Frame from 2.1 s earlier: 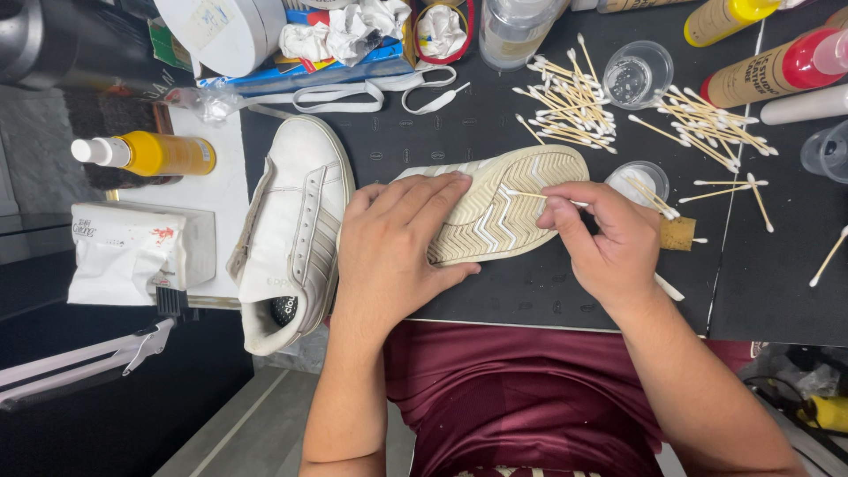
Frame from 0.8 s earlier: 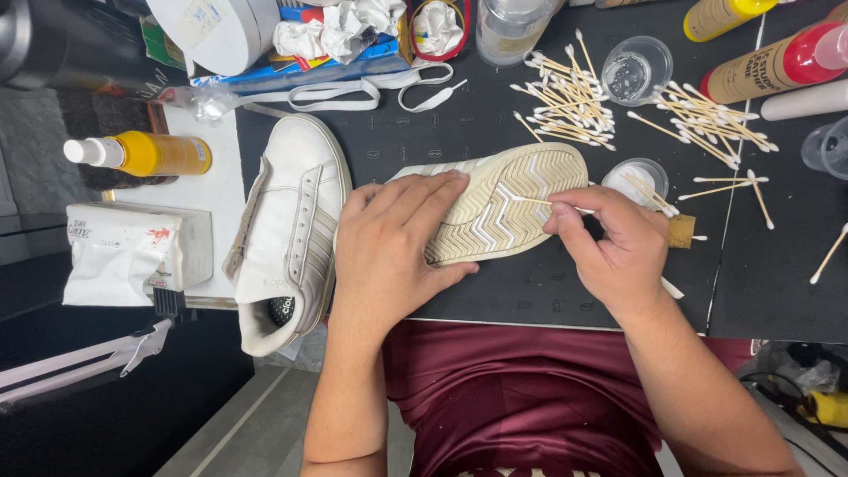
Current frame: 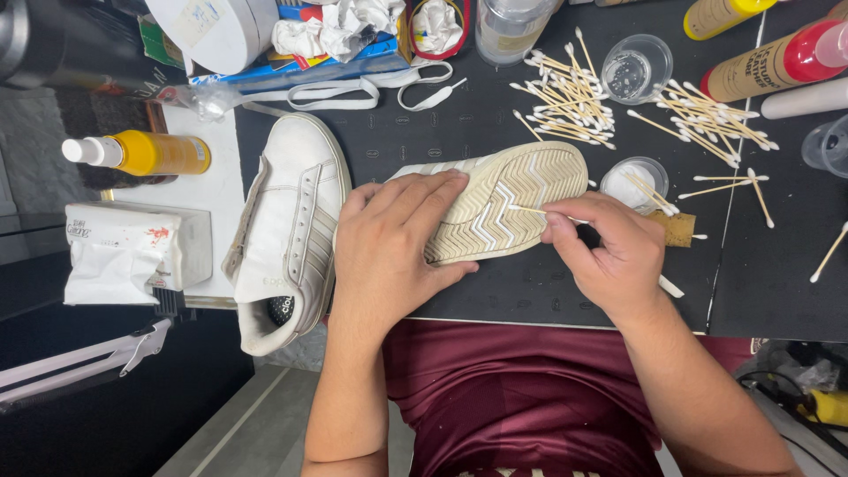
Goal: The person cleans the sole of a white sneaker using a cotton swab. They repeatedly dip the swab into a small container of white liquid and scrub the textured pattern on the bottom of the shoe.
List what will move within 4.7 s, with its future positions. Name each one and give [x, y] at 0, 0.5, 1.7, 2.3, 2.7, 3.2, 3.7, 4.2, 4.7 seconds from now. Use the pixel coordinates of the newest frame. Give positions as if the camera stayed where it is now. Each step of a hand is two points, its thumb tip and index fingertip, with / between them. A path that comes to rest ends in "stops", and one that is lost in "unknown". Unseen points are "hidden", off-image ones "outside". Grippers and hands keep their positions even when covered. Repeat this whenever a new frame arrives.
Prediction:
wooden cotton swab: [549, 213] [656, 218] [642, 208] [553, 213] [549, 214] [545, 222] [544, 227] [544, 231] [554, 239]
right hand: [552, 214]/[550, 204] [665, 222]/[665, 222] [642, 207]/[649, 199] [557, 214]/[557, 204] [553, 214]/[553, 207] [545, 221]/[547, 213] [542, 225]/[546, 217] [543, 230]/[544, 221] [563, 240]/[567, 229]

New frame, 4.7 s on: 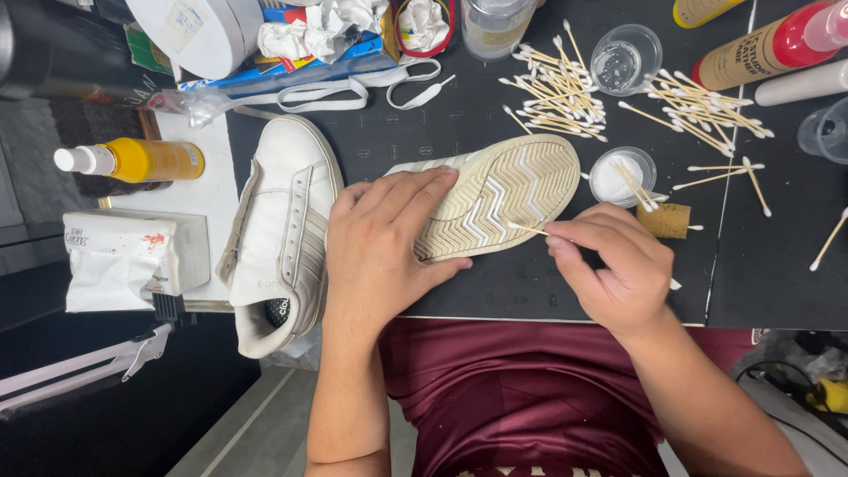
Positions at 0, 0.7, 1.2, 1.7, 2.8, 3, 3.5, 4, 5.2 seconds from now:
wooden cotton swab: [546, 233] [698, 174] [681, 205] [717, 196] [663, 230] stops
wooden cotton swab: [757, 187] [757, 187] [757, 187] [757, 187] [757, 187] [757, 187] [753, 189] [608, 223] [528, 204]
right hand: [554, 234]/[557, 222] [694, 179]/[710, 173] [689, 215]/[696, 220] [720, 204]/[716, 201] [666, 235]/[668, 234] [704, 227]/[706, 219] [755, 204]/[765, 208] [606, 228]/[629, 216] [519, 208]/[530, 201]

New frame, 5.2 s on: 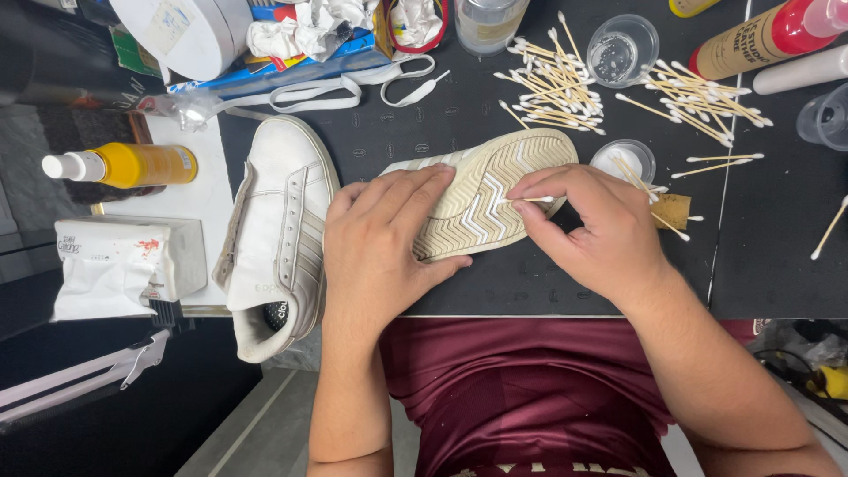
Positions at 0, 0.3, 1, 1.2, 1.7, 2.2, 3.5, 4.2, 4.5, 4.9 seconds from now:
wooden cotton swab: [527, 200] [533, 194] [529, 188] [526, 193] [521, 205] [527, 214] [743, 167] [721, 175] [721, 175] [722, 182]
right hand: [519, 204]/[530, 197] [528, 201]/[537, 190] [523, 195]/[526, 184] [519, 201]/[523, 189] [516, 212]/[517, 199] [522, 219]/[516, 208] [748, 186]/[751, 184] [691, 215]/[706, 205] [709, 214]/[725, 202] [732, 200]/[742, 203]

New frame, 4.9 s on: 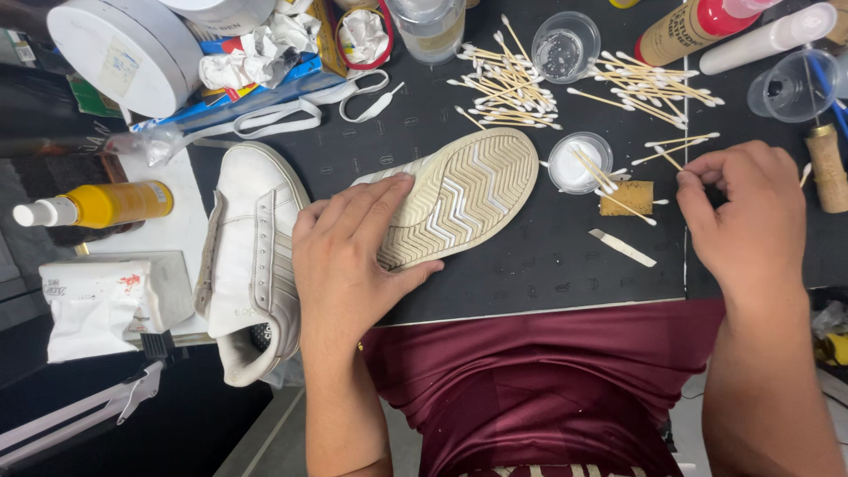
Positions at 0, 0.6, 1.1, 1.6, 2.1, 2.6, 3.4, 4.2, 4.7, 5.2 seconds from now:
wooden cotton swab: [676, 164] [602, 163] [592, 156] [591, 163] [588, 162] [500, 204] [489, 206] [491, 210] [494, 211] [609, 179]
right hand: [689, 180]/[698, 182] [605, 165]/[612, 163] [594, 158]/[602, 156] [601, 173]/[610, 168] [596, 164]/[609, 161] [518, 200]/[517, 193] [508, 200]/[505, 194] [514, 202]/[508, 199] [521, 204]/[513, 199] [620, 179]/[625, 168]

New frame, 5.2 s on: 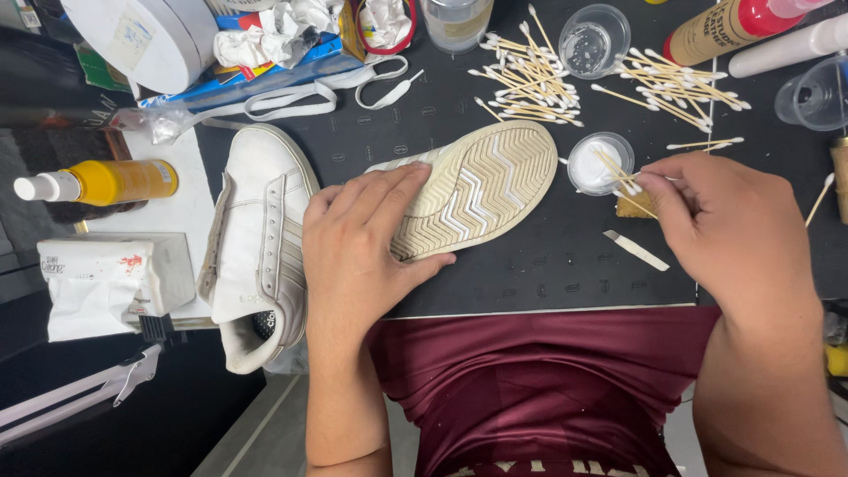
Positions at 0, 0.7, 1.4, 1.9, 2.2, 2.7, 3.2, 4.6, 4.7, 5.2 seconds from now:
wooden cotton swab: [636, 178] [623, 172] [516, 204] [517, 205] [518, 206] [521, 209] [521, 216] [613, 173] [607, 172] [530, 222]
right hand: [647, 178]/[652, 167] [637, 168]/[638, 165] [540, 192]/[533, 189] [539, 194]/[533, 191] [540, 195]/[532, 193] [542, 201]/[535, 197] [541, 209]/[533, 205] [627, 178]/[627, 172] [621, 174]/[622, 170] [545, 219]/[541, 212]

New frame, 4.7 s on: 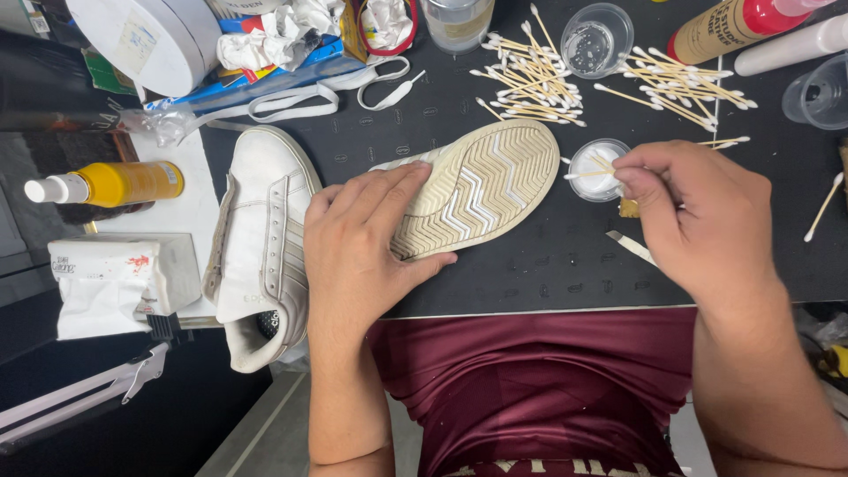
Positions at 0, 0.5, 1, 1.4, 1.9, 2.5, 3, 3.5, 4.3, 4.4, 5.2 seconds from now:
white sneaker with beige zigzag sole: [433, 195] [432, 198] [432, 198] [433, 198] [433, 196] [429, 215] [429, 219] [428, 206] [426, 200] stops
wooden cotton swab: [607, 172] [529, 222] [526, 228] [528, 228] [534, 225] [638, 196] [623, 180] [651, 173] [516, 139] [515, 138] [512, 147]
left hand: [451, 264]/[422, 167] [450, 266]/[422, 168] [451, 266]/[423, 168] [451, 267]/[423, 168] [450, 266]/[423, 166] [445, 270]/[415, 176] [443, 278]/[414, 189] [448, 262]/[418, 161] stops
right hand: [621, 175]/[622, 171] [544, 220]/[541, 213] [540, 226]/[535, 217] [541, 226]/[538, 218] [548, 225]/[548, 218] [647, 193]/[649, 186] [617, 184]/[628, 186] [664, 167]/[664, 164] [530, 131]/[533, 133] [529, 130]/[532, 134] [523, 139]/[528, 142]

